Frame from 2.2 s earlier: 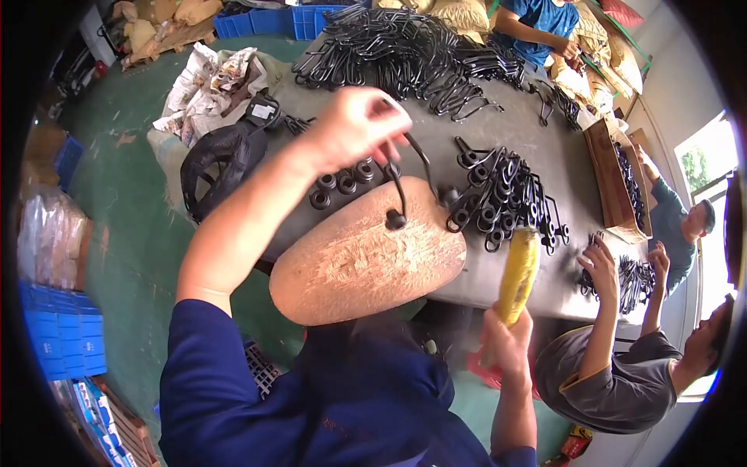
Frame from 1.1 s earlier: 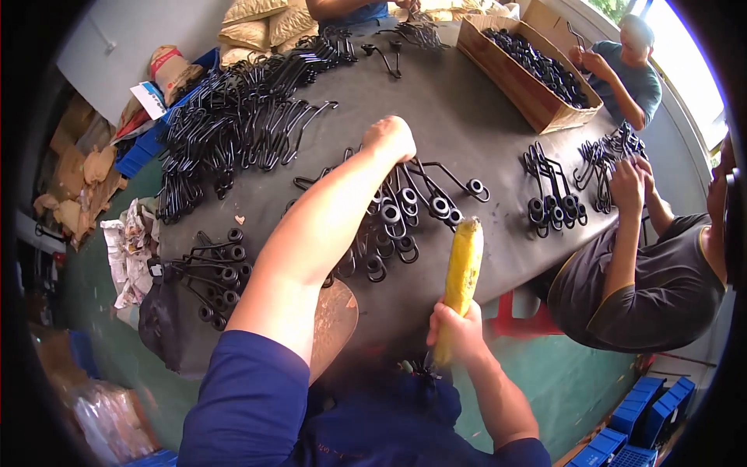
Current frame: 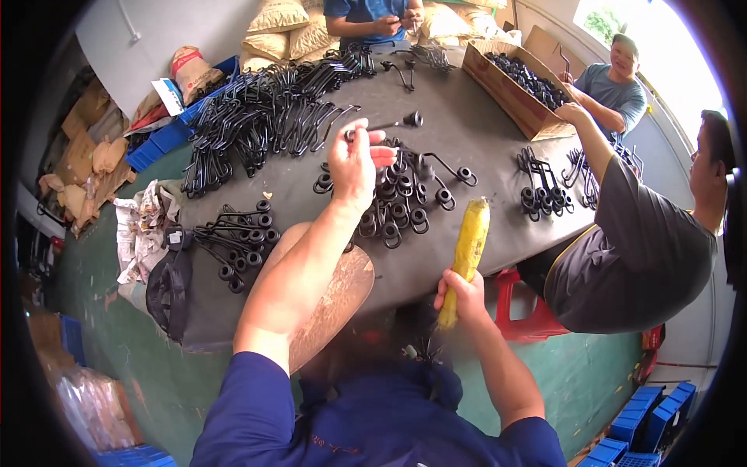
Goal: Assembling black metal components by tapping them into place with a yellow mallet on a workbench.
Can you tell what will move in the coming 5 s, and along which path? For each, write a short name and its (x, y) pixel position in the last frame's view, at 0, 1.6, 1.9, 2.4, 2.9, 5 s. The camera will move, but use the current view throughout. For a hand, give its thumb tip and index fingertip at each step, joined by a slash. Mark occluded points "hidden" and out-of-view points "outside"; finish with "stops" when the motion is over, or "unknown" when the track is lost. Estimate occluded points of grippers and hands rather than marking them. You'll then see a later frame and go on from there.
yellow mallet: (466, 257) (365, 329) (416, 294) (478, 245) (475, 248) (448, 343)
black wire bracket with bushings: (383, 127) (330, 265) (298, 253) (233, 236) hidden hidden
black wire bracket with bushings: hidden hidden hidden (436, 170) (445, 170) (296, 289)
left hand: (360, 126)/(366, 121) (320, 240)/(313, 248) (278, 217)/(283, 226) (197, 221)/(190, 223) (423, 148)/(431, 140) (304, 241)/(307, 233)
right hand: (447, 272)/(445, 275) (391, 358)/(388, 342) (410, 340)/(413, 322) (463, 256)/(465, 263) (458, 259)/(458, 268) (380, 360)/(383, 353)

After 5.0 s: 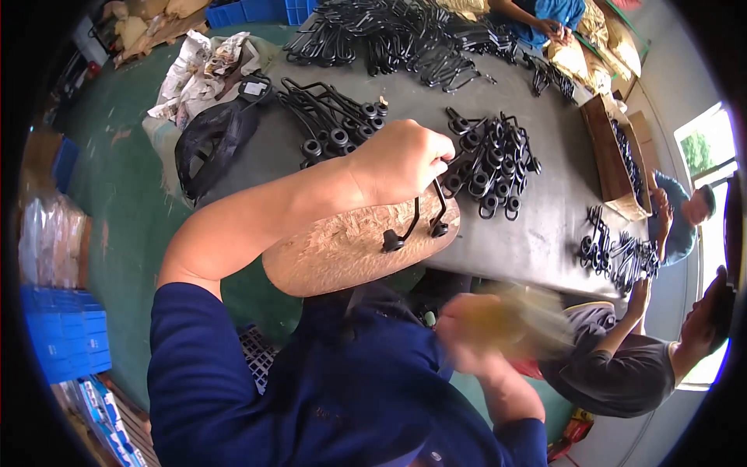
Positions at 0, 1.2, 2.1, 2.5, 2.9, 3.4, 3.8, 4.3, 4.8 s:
yellow mallet: (514, 323) (533, 252) (532, 251) (587, 251) (471, 247) (450, 266) (529, 243) (527, 251) (527, 253)
black wire bracket with bushings: (425, 204) (340, 101) hidden hidden hidden hidden hidden hidden hidden
black wire bracket with bushings: hidden hidden (506, 138) (422, 195) (426, 185) (428, 191) (343, 91) (337, 104) hidden
left hand: (443, 165)/(446, 159) (337, 66)/(332, 57) (551, 123)/(554, 121) (448, 170)/(450, 171) (447, 151)/(441, 157) (443, 152)/(435, 157) (322, 46)/(326, 50) (300, 80)/(274, 93) (323, 88)/(320, 97)
right hand: (441, 313)/(446, 308) (516, 257)/(512, 261) (516, 255)/(511, 258) (536, 267)/(538, 261) (450, 296)/(452, 287) (440, 306)/(445, 289) (504, 264)/(508, 264) (513, 262)/(511, 264) (511, 265)/(509, 267)

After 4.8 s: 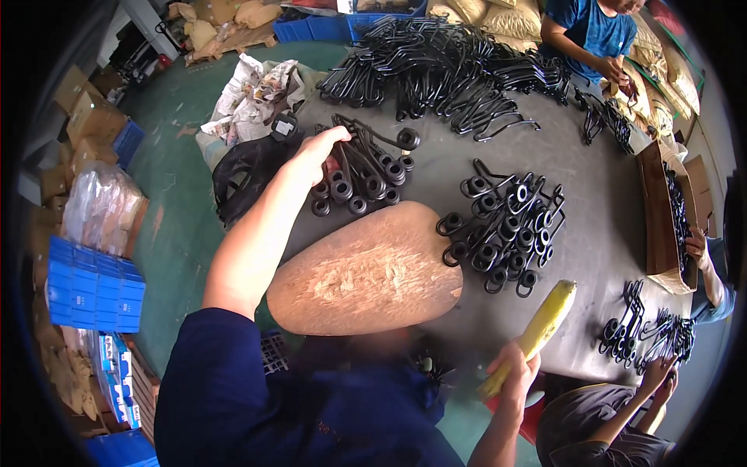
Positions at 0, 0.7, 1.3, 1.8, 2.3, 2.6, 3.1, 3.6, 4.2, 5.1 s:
yellow mallet: (536, 334) (534, 330) (540, 331) (552, 321) (579, 293) (571, 301) (537, 330) stops
oval wooden block: (365, 273) (365, 273) (365, 273) (365, 273) (365, 273) (365, 273) (365, 273) (362, 250) (362, 242) (362, 242)
bunch of black wire brackets: (362, 166) (364, 165) (288, 160) (183, 355) (225, 410) (222, 413) hidden hidden hidden hidden
left hand: (347, 133)/(347, 140) (342, 134)/(348, 141) (247, 126)/(263, 134) (157, 350)/(163, 349) (212, 419)/(218, 418) (215, 405)/(234, 415) (185, 273)/(182, 265) (284, 295)/(284, 241) (501, 204)/(512, 169) (464, 233)/(485, 195)
right hand: (513, 345)/(512, 345) (509, 346)/(509, 344) (519, 341)/(519, 340) (550, 310)/(543, 318) (581, 282)/(577, 295) (564, 286)/(560, 300) (531, 325)/(524, 328) (519, 336)/(515, 335) (509, 336)/(509, 334) (516, 335)/(516, 332)

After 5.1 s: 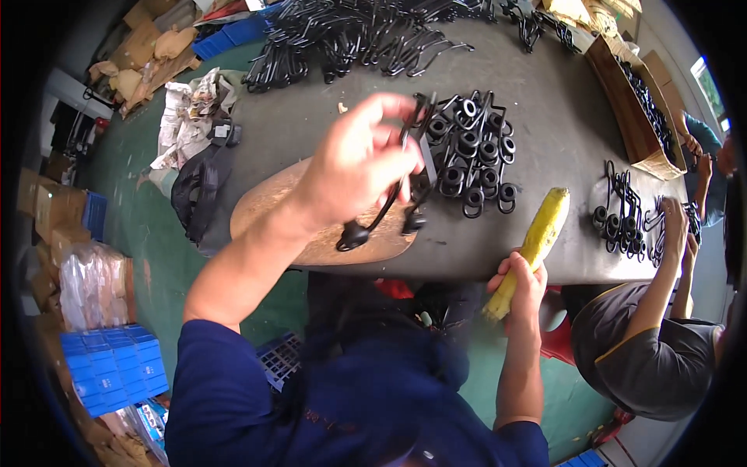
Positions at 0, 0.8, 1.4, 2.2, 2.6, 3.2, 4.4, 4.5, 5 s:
yellow mallet: (533, 248) (401, 259) (359, 291) (492, 248) (548, 243) (540, 238) (508, 216) (508, 216) (505, 210)
black wire bracket with bushings: (403, 181) (299, 212) (270, 220) (289, 136) (294, 131) (287, 127) stops
black wire bracket with bushings: hidden hidden hidden hidden hidden (499, 105) (443, 227) (443, 227) (454, 209)
left hand: (411, 154)/(421, 111) (340, 172)/(335, 169) (325, 151)/(316, 159) (278, 87)/(286, 96) (306, 83)/(293, 72) (501, 97)/(492, 85) (403, 257)/(407, 229) (405, 256)/(409, 229) (448, 236)/(451, 175)
right hand: (515, 254)/(514, 251) (404, 296)/(410, 289) (364, 332)/(379, 322) (458, 283)/(467, 273) (524, 252)/(524, 254) (516, 251)/(518, 252) (459, 233)/(468, 223) stops

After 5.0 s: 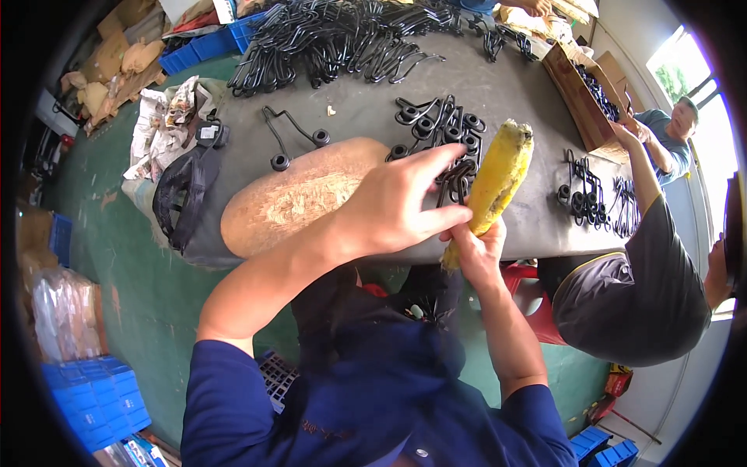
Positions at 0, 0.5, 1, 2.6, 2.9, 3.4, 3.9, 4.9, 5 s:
yellow mallet: (493, 189) (489, 205) (417, 250) (511, 217) (512, 222) (513, 224) (512, 222) (414, 232) (417, 217)
black wire bracket with bushings: (455, 187) (379, 200) (341, 198) (284, 125) (292, 116) stops
black wire bracket with bushings: hidden hidden hidden hidden hidden (447, 125) (485, 94) (344, 182) (339, 175)
left hand: (454, 209)/(453, 157) (397, 152)/(395, 140) (367, 156)/(364, 149) (259, 98)/(257, 98) (410, 84)/(405, 79) (457, 111)/(438, 97) (474, 75)/(474, 69) (360, 139)/(357, 143) (353, 137)/(349, 143)
right hand: (451, 214)/(458, 204) (447, 233)/(457, 214) (405, 278)/(409, 277) (490, 236)/(492, 237) (491, 240)/(494, 239) (491, 238)/(493, 238) (493, 235)/(492, 237) (405, 266)/(413, 261) (409, 271)/(419, 265)

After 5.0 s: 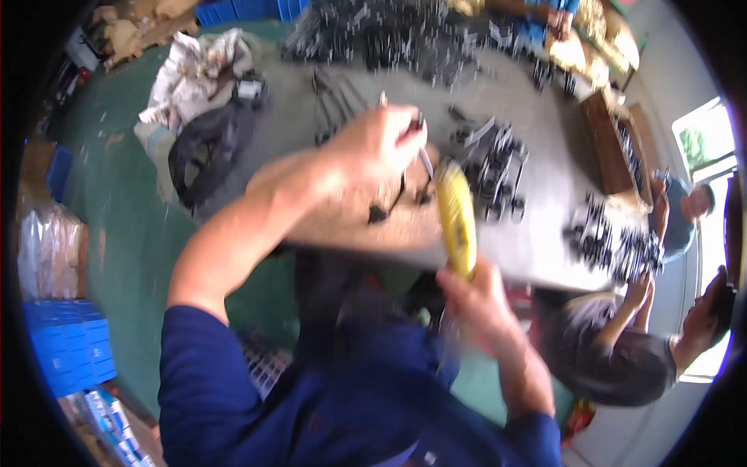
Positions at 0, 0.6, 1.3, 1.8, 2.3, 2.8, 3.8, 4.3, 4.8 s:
yellow mallet: (458, 228) (502, 247) (525, 249) (521, 249) (522, 251) (598, 250) (484, 262) (525, 250) (522, 251)
black wire bracket with bushings: (409, 172) (389, 142) (342, 104) (353, 97) (353, 97) (353, 97) hidden hidden hidden
black wire bracket with bushings: hidden hidden hidden (500, 150) (475, 164) (417, 192) (388, 140) (342, 105) (357, 99)
left hand: (420, 136)/(414, 141) (393, 99)/(395, 106) (322, 76)/(311, 84) (503, 142)/(489, 113) (489, 135)/(482, 118) (424, 165)/(429, 164) (391, 101)/(392, 100) (326, 67)/(322, 72) (477, 124)/(458, 100)
right hand: (441, 278)/(448, 274) (475, 283)/(479, 276) (507, 263)/(505, 268) (503, 262)/(501, 266) (504, 260)/(502, 265) (519, 276)/(527, 259) (467, 298)/(473, 288) (511, 260)/(508, 264) (506, 262)/(504, 266)

